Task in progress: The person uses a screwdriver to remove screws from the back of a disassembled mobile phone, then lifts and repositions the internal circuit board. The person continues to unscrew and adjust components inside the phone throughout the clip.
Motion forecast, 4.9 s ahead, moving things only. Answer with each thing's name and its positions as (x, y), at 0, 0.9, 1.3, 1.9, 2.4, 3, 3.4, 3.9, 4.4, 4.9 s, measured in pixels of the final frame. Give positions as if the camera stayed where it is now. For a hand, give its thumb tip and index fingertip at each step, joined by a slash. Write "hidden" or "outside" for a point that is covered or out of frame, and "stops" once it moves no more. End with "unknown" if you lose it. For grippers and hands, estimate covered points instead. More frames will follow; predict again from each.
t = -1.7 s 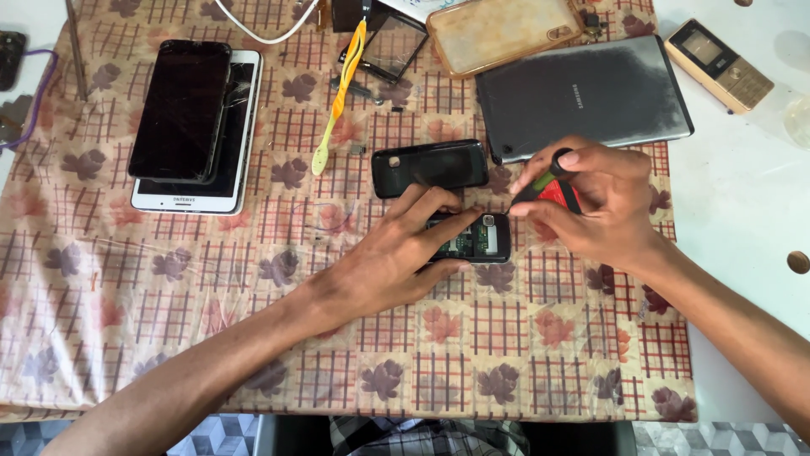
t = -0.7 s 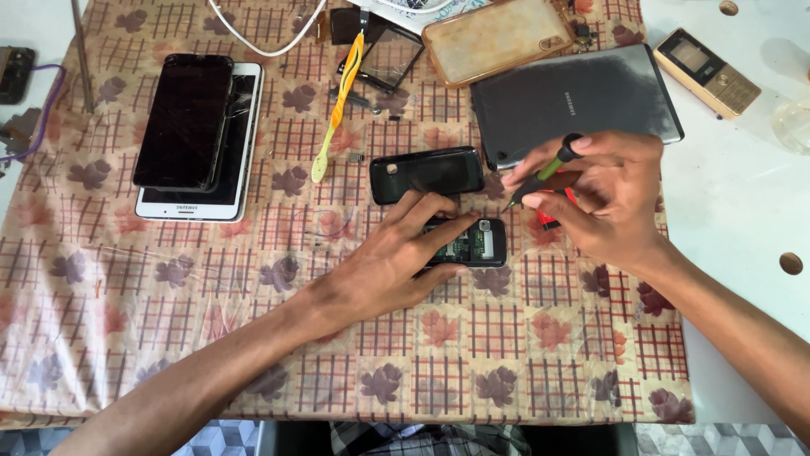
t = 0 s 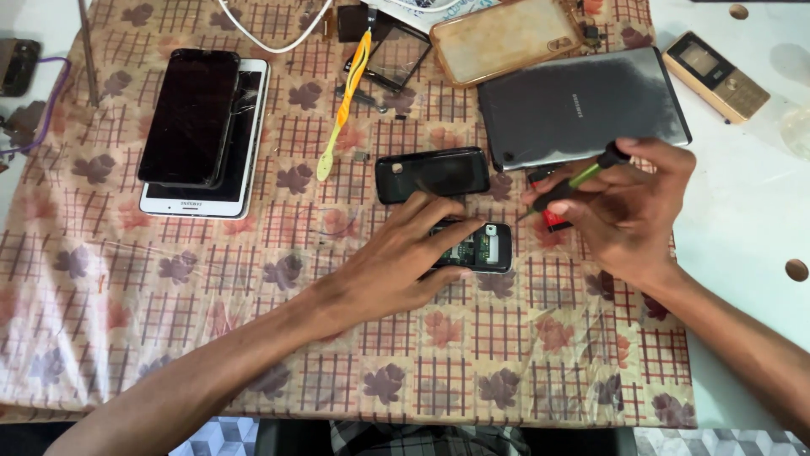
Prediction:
black phone with exposed circuit board: (466, 244) (463, 227) (468, 207) (470, 196) stops
green and black screwdriver: (576, 180) (558, 252) (559, 235) (555, 223) (542, 238) (515, 235) (520, 237) (517, 236) (515, 234) (514, 229)
black phone back cover: (432, 175) (432, 146) (425, 139) (420, 134) stops
left hand: (463, 278)/(478, 222) (448, 293)/(489, 267) (464, 272)/(486, 211) (460, 261)/(473, 198) stops
right hand: (560, 195)/(613, 144) (549, 269)/(599, 224) (548, 246)/(600, 207) (544, 229)/(595, 192) (532, 249)/(576, 219) (497, 250)/(532, 222) (496, 253)/(546, 217) (498, 256)/(529, 218) (505, 242)/(524, 213) (506, 240)/(515, 215)

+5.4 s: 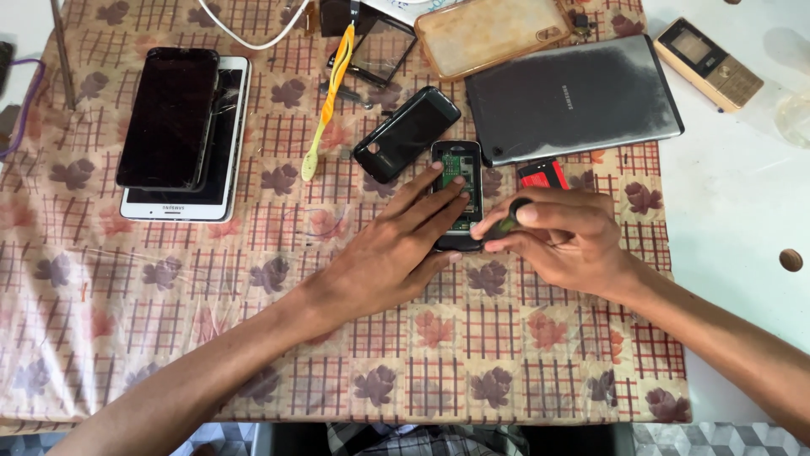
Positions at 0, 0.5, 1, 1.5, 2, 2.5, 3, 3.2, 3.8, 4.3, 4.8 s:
green and black screwdriver: (505, 225) (505, 231) (508, 223) (510, 220) (513, 215) (508, 223) (516, 217) (513, 217) (526, 209) (526, 212) (520, 224)
right hand: (498, 247)/(514, 211) (493, 247)/(499, 211) (500, 250)/(527, 200) (500, 236)/(524, 192) (508, 232)/(530, 191) (503, 239)/(529, 202) (507, 233)/(531, 190) (503, 235)/(528, 193) (523, 226)/(561, 180) (522, 225)/(559, 188) (512, 238)/(544, 205)

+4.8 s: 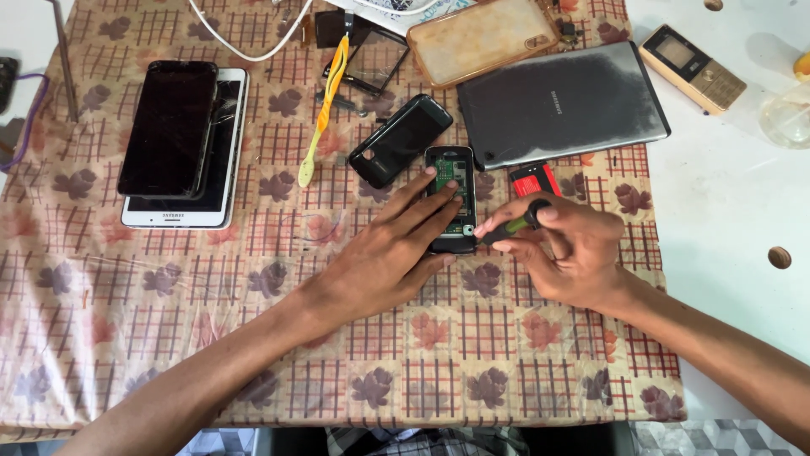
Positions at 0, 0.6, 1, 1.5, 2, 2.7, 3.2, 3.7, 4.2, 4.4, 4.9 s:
green and black screwdriver: (514, 225) (499, 231) (500, 237) (507, 224) (507, 228) (503, 226) (501, 230) (504, 217) (507, 219) (504, 221) (505, 212)
right hand: (506, 240)/(536, 207) (482, 256)/(503, 216) (472, 256)/(513, 221) (494, 242)/(516, 201) (479, 259)/(515, 208) (478, 261)/(509, 205) (494, 240)/(505, 213) (496, 232)/(513, 197) (484, 250)/(517, 198) (494, 241)/(510, 208) (491, 235)/(520, 190)

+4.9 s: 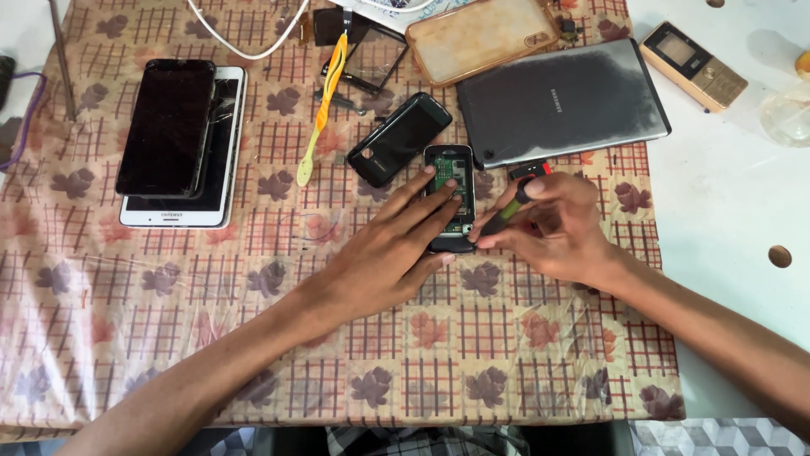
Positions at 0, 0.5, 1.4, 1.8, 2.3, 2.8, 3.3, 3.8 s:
green and black screwdriver: (506, 212) (505, 215) (508, 219) (511, 214) (520, 210) (550, 175) (498, 189) (505, 235)
left hand: (446, 262)/(454, 204) (445, 264)/(454, 203) (444, 263)/(453, 203) (443, 263)/(452, 204) (447, 264)/(454, 204) (446, 270)/(456, 220) (452, 279)/(455, 218) (447, 274)/(459, 227)
right hand: (492, 234)/(521, 189) (492, 236)/(521, 188) (505, 235)/(526, 192) (511, 227)/(534, 191) (516, 226)/(554, 183) (535, 192)/(585, 134) (497, 216)/(500, 172) (511, 195)/(505, 167)

